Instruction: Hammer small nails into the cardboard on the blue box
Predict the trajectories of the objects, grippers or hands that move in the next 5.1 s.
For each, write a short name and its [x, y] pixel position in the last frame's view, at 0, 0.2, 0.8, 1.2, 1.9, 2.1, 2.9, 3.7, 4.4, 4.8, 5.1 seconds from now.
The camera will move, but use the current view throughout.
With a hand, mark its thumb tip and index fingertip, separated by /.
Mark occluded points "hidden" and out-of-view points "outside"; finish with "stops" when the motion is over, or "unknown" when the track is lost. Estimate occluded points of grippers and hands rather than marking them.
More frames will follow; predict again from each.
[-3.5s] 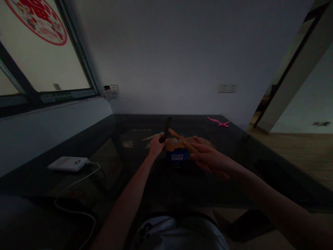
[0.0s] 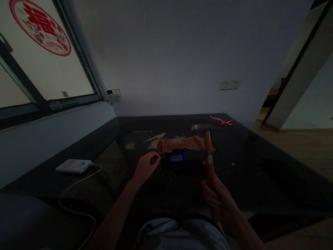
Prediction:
wooden-handled hammer: [210, 160] [216, 168] [231, 181] [223, 181] [222, 181] [221, 181] [216, 181] [186, 143] stops
small metal nail: hidden hidden [154, 163] [157, 160] [157, 142] [161, 135] [169, 139] stops
left hand: [159, 158]/[160, 158] [163, 173]/[164, 171] [151, 166]/[152, 166] [155, 160]/[154, 161] [157, 139]/[158, 136] [163, 135]/[162, 128] [168, 140]/[170, 138] stops
right hand: [213, 178]/[202, 164] [220, 186]/[209, 171] [234, 202]/[223, 182] [227, 202]/[217, 182] [224, 203]/[216, 184] [223, 203]/[215, 184] [217, 202]/[212, 183] [190, 158]/[185, 144] stops

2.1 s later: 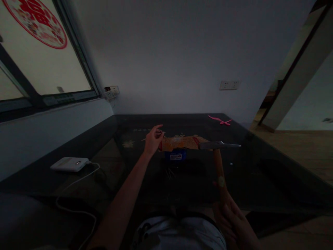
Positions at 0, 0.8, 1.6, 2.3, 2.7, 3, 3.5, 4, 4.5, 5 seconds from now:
wooden-handled hammer: [221, 181] [216, 180] [187, 142] stops
small metal nail: [161, 134] [169, 137] [169, 139] [169, 139] [169, 138] [169, 139] hidden hidden hidden hidden
left hand: [163, 134]/[162, 126] [168, 138]/[169, 137] stops
right hand: [223, 201]/[215, 183] [218, 201]/[211, 182] [191, 157]/[185, 143] [192, 158]/[186, 145] [192, 156]/[186, 142] [192, 156]/[186, 143] [192, 158]/[185, 147] [192, 158]/[185, 148] [193, 159]/[185, 149] [192, 157]/[185, 144]

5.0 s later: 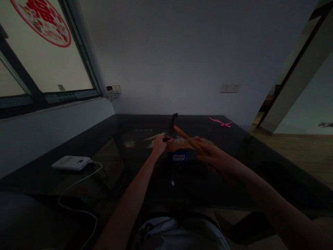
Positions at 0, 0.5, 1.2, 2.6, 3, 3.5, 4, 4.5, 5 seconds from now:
wooden-handled hammer: [192, 142] [192, 142] [191, 144] [191, 144] [193, 143] [193, 144] [195, 148] [196, 152] [195, 152]
right hand: [197, 158]/[189, 145] [197, 158]/[190, 146] [196, 160]/[189, 149] [197, 160]/[190, 149] [198, 158]/[191, 145] [198, 159]/[191, 147] [199, 163]/[193, 153] [199, 167]/[193, 157] [200, 167]/[193, 157]

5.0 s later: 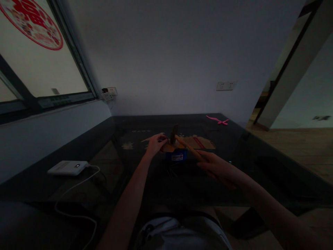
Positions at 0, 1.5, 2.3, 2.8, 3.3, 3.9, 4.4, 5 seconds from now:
wooden-handled hammer: [193, 151] [189, 140] [190, 141] [190, 141] [189, 146] [193, 149] [198, 153] [219, 184]
left hand: [167, 141]/[167, 140] [168, 140]/[168, 140] [168, 141]/[169, 140] [168, 141]/[168, 140] [168, 141]/[168, 140] [169, 141]/[169, 140] [166, 139]/[166, 136] [170, 166]/[170, 166]
right hand: [197, 165]/[191, 156] [194, 156]/[187, 144] [195, 156]/[188, 143] [195, 157]/[188, 146] [196, 160]/[188, 150] [198, 165]/[192, 153] [202, 170]/[198, 156] [228, 208]/[214, 188]

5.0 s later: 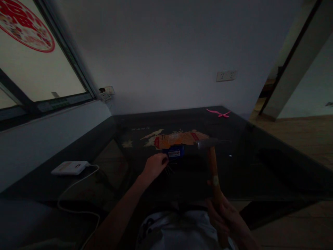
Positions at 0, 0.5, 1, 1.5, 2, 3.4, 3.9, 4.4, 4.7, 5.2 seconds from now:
wooden-handled hammer: [215, 180] [226, 183] [224, 182] [218, 180] [213, 179] [186, 139] [185, 138] [186, 140] [187, 141] [187, 138]
small metal nail: hidden hidden hidden [166, 129] [167, 134] stops
left hand: [167, 162]/[168, 162] [166, 167]/[162, 169] [154, 169]/[156, 169] [165, 130]/[165, 129] [167, 134]/[167, 133] [167, 136]/[167, 135] stops
right hand: [223, 204]/[210, 184] [229, 208]/[220, 186] [227, 207]/[220, 187] [221, 204]/[214, 186] [220, 205]/[212, 189] [191, 153]/[184, 142] [190, 155]/[187, 141] unknown

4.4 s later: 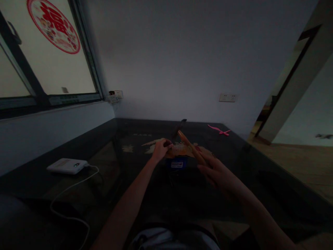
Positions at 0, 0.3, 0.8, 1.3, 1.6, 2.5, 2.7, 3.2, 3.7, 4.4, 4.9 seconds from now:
wooden-handled hammer: [193, 152] [193, 154] [194, 151] [192, 153] [193, 150] [191, 151] [193, 151] [195, 151] [195, 155] [200, 165] [200, 166]

